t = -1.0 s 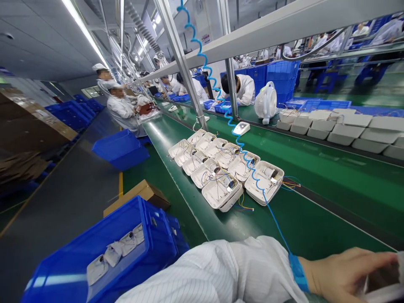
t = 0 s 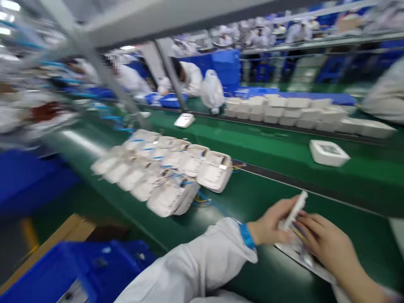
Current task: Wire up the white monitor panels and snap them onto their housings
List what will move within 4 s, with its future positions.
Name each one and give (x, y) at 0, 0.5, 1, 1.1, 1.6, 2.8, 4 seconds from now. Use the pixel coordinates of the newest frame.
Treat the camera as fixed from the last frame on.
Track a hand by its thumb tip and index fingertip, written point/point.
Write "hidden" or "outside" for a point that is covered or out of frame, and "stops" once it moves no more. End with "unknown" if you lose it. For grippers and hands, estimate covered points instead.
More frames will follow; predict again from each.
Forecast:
white monitor panel with screen and circuit board: (295, 211) (292, 207) (292, 209) (292, 209) (295, 214) (298, 212) (313, 241)
left hand: (299, 248)/(301, 202) (293, 233)/(300, 208) (292, 232)/(298, 210) (292, 233)/(298, 211) (295, 237)/(301, 212) (299, 237)/(304, 209) (299, 255)/(328, 228)
right hand: (299, 224)/(293, 223) (299, 220)/(296, 223) (300, 220)/(296, 223) (300, 221)/(296, 223) (298, 220)/(296, 222) (312, 224)/(311, 224) (310, 231)/(305, 228)

